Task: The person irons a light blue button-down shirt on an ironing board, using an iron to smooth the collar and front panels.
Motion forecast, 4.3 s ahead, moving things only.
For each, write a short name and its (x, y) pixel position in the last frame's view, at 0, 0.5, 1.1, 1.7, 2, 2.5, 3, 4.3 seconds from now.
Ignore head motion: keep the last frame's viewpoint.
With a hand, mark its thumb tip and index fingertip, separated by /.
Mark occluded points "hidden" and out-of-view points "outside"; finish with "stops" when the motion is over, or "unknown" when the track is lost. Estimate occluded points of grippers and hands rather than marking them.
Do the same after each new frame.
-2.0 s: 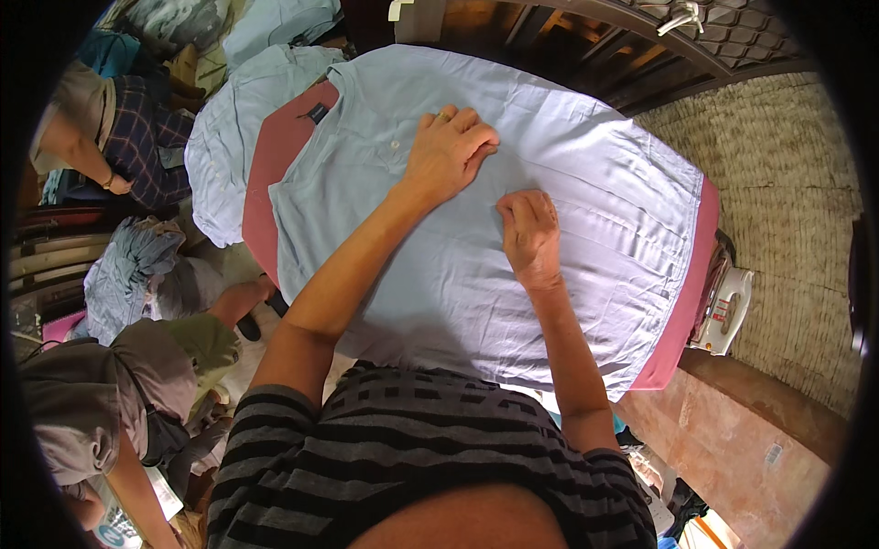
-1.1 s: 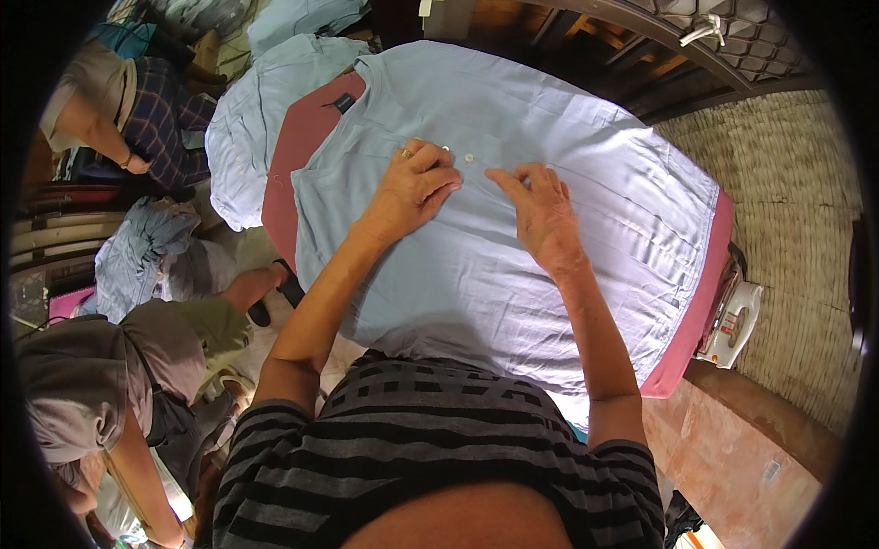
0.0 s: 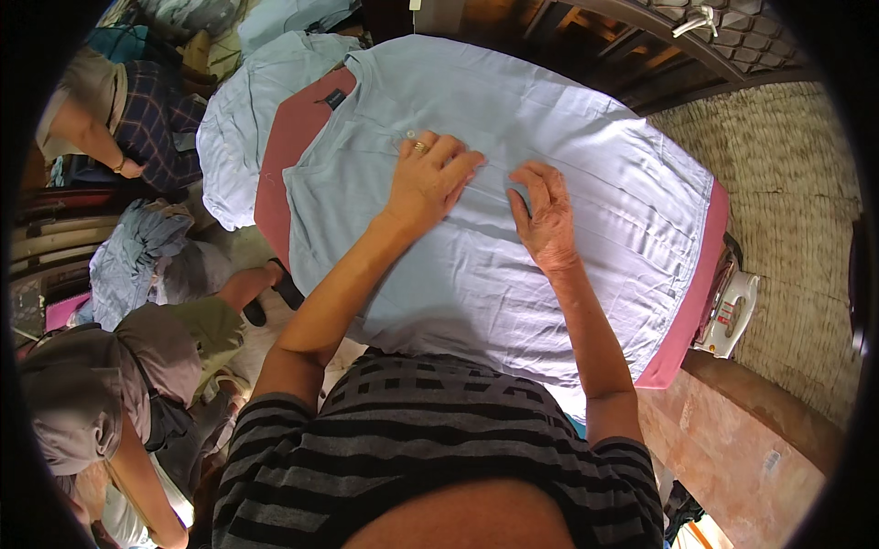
white clothes iron: (729, 312) (729, 312) (729, 312) (729, 312) (729, 312) (723, 314) (650, 244) (537, 200)
left hand: (468, 173)/(476, 160) (457, 179)/(473, 166) (467, 174)/(486, 169) (466, 170)/(479, 166) (459, 166)/(473, 165) (451, 171)/(469, 168) (456, 164)/(478, 141) (413, 144)/(410, 117)
right hand: (512, 190)/(512, 177) (522, 208)/(514, 196) (521, 183)/(521, 182) (540, 223)/(539, 199) (717, 259)/(750, 257) (742, 293)/(740, 300) (667, 233)/(679, 221) (537, 193)/(563, 176)

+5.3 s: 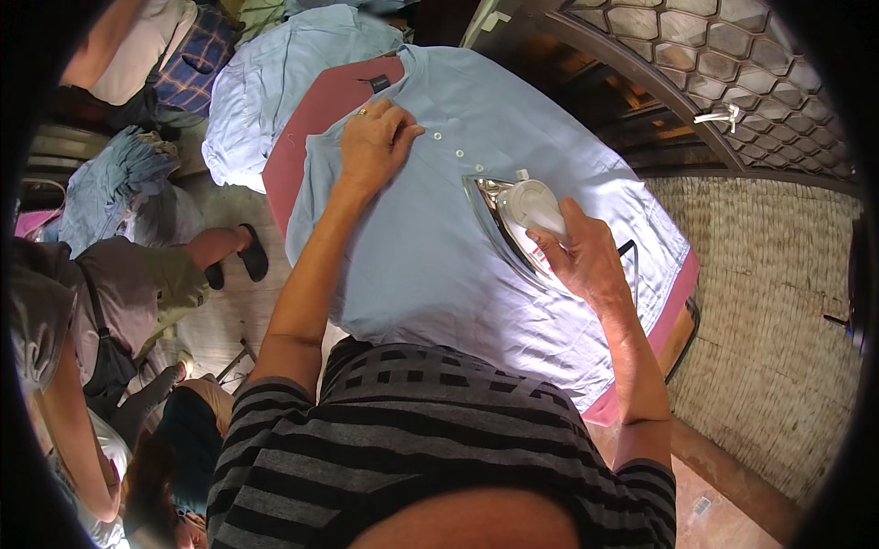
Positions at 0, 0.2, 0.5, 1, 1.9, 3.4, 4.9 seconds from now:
light blue button-down shirt: (470, 226) (470, 226) (470, 226) (459, 225) (449, 213) (483, 226) (472, 219)
white clothes iron: (526, 231) (506, 224) (502, 227) (496, 227) (491, 238) (587, 228) (497, 109)
left hand: (420, 128)/(407, 125) (416, 125)/(403, 119) (398, 119)/(386, 113) (393, 115)/(385, 107) (318, 143)/(305, 135) (423, 77)/(408, 73) (415, 83)/(404, 81)
right hand: (528, 230)/(552, 222) (510, 223)/(537, 217) (506, 221)/(534, 216) (496, 219)/(523, 214) (490, 206)/(516, 200) (586, 235)/(609, 225) (495, 126)/(524, 115)

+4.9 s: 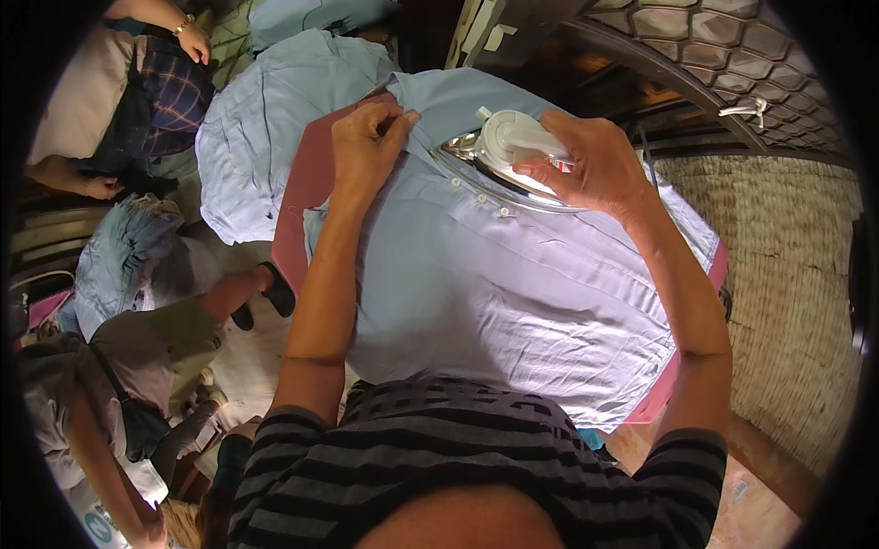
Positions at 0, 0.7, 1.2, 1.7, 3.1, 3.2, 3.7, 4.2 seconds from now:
light blue button-down shirt: (501, 254) (520, 274) (511, 272) (488, 276) (573, 295) stops
white clothes iron: (522, 159) (616, 242) (602, 294) (567, 306) (681, 406) (696, 389) (712, 388) (727, 388)
left hand: (414, 117)/(401, 116) (415, 110)/(396, 109) (376, 178)/(347, 173) (354, 178)/(334, 173) (384, 253)/(354, 207) (377, 255)/(346, 210) (479, 302)/(455, 261) (538, 294)/(544, 265)
right hand: (517, 167)/(545, 144) (590, 201)/(608, 182) (584, 254)/(610, 242) (571, 275)/(599, 257) (679, 372)/(685, 358) (703, 368)/(711, 355) (715, 315)/(723, 313) (656, 335)/(675, 325)

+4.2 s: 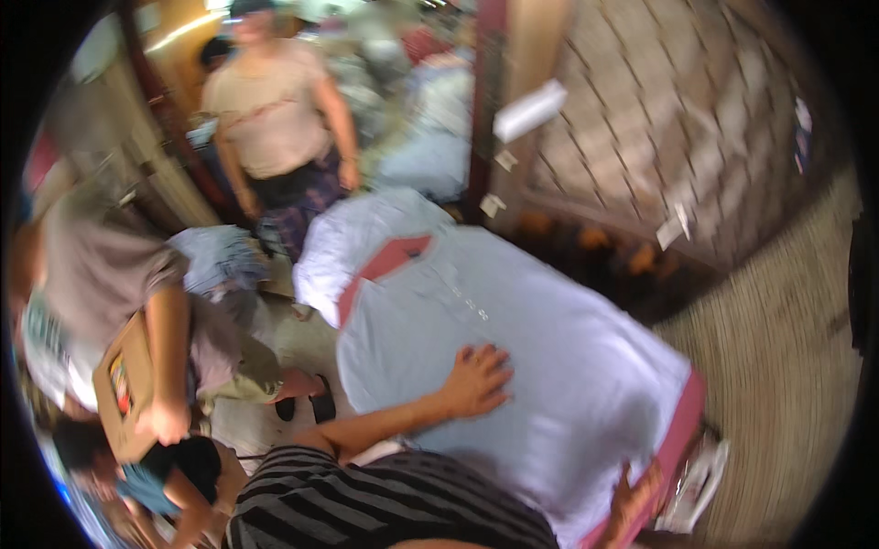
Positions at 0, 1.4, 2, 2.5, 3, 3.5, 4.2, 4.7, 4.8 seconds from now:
light blue button-down shirt: (519, 371) (532, 386) (466, 383) stops
left hand: (504, 396)/(510, 371) (637, 439)/(660, 416) (429, 463)/(450, 451) (403, 453)/(414, 452) (367, 435)/(371, 422) (213, 548)/(216, 546) (420, 498)/(428, 490) (307, 319)/(302, 295) (344, 314)/(336, 298)
right hand: (627, 467)/(648, 457) (619, 494)/(627, 489) (522, 473)/(500, 427) (523, 414)/(471, 403) (523, 398)/(478, 397) (512, 394)/(466, 401) (517, 414)/(469, 405) (639, 302)/(652, 250) (576, 281)/(585, 253)

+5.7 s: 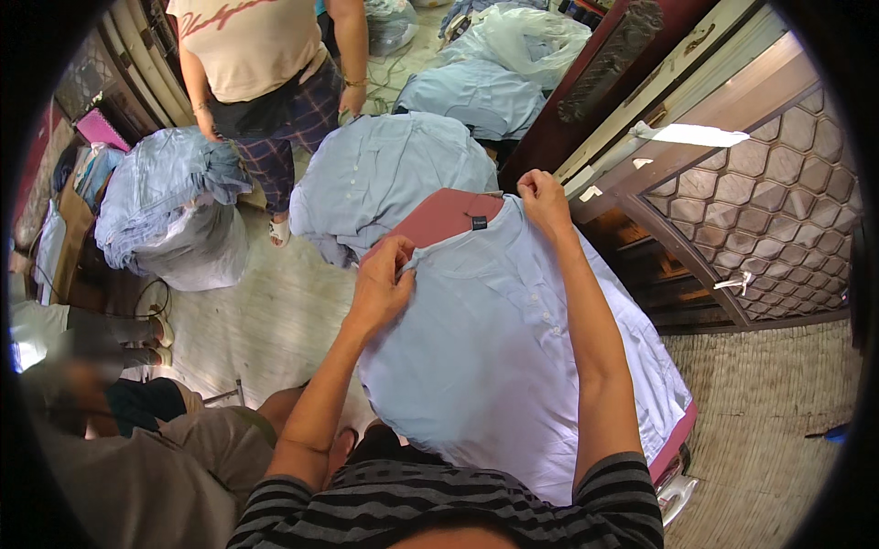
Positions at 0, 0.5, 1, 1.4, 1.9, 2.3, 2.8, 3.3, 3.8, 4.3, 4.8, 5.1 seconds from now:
light blue button-down shirt: (522, 343) (515, 340) (522, 351) (525, 362) (514, 371) (536, 377) (527, 384) (526, 355) stops
white clothes iron: (676, 497) (676, 497) (676, 497) (676, 497) (676, 497) (676, 497) (676, 497) (669, 501) (659, 507) (566, 458) (444, 318) (429, 329)
left hand: (412, 267)/(408, 249) (415, 263)/(407, 249) (431, 251)/(425, 226) (528, 210)/(504, 198) (520, 208)/(524, 188) (551, 376)/(575, 340) (594, 414)/(618, 381) (599, 465)/(624, 437) (505, 367)/(496, 321) (423, 286)/(422, 254) (389, 301)/(369, 276) (381, 305)/(373, 302)
right hand: (516, 189)/(516, 183) (486, 173)/(474, 166) (521, 204)/(523, 195) (589, 333)/(597, 317) (601, 431)/(625, 422) (647, 444)/(650, 447) (643, 445)/(648, 436) (670, 478)/(686, 472) (678, 493)/(674, 494) (575, 443)/(581, 436) (443, 282)/(466, 281) (435, 289)/(459, 292)

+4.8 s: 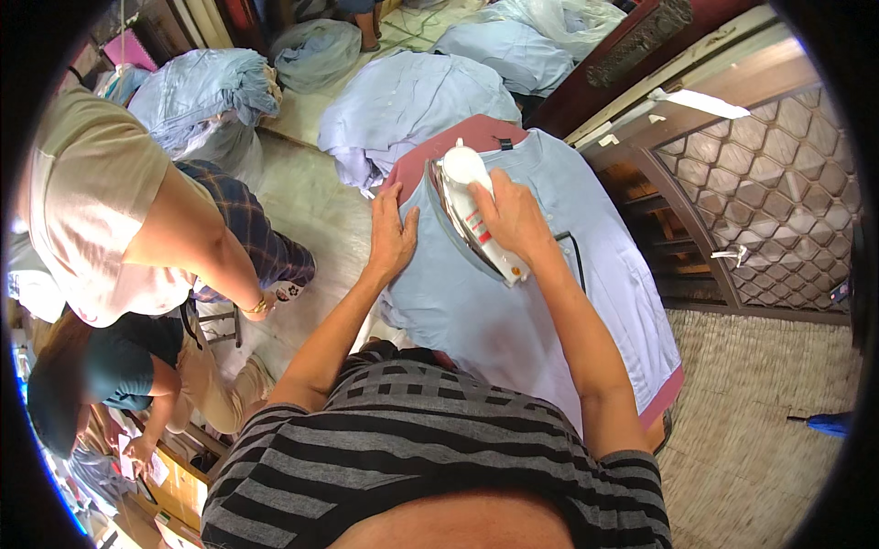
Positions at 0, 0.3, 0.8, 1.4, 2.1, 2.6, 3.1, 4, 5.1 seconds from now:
light blue button-down shirt: (529, 285) (530, 296) (524, 287) (524, 302) (531, 294) (520, 293) (552, 325) stops
white clothes iron: (475, 210) (462, 216) (441, 198) (467, 237) (516, 265) (482, 209) (487, 186) (502, 262) (506, 290)
left hand: (413, 209)/(398, 183) (406, 211)/(398, 208) (402, 211)/(398, 211) (398, 212)/(395, 212) (455, 164)/(438, 155) (435, 163)/(422, 162) (454, 180)/(447, 169) (470, 195)/(476, 175) (450, 176)/(463, 156)
right hand: (474, 185)/(493, 191) (466, 190)/(485, 200) (444, 182)/(466, 190) (474, 225)/(493, 231) (517, 244)/(529, 254) (488, 194)/(505, 204) (465, 164)/(470, 171) (475, 224)/(483, 228) (481, 233)/(489, 235)

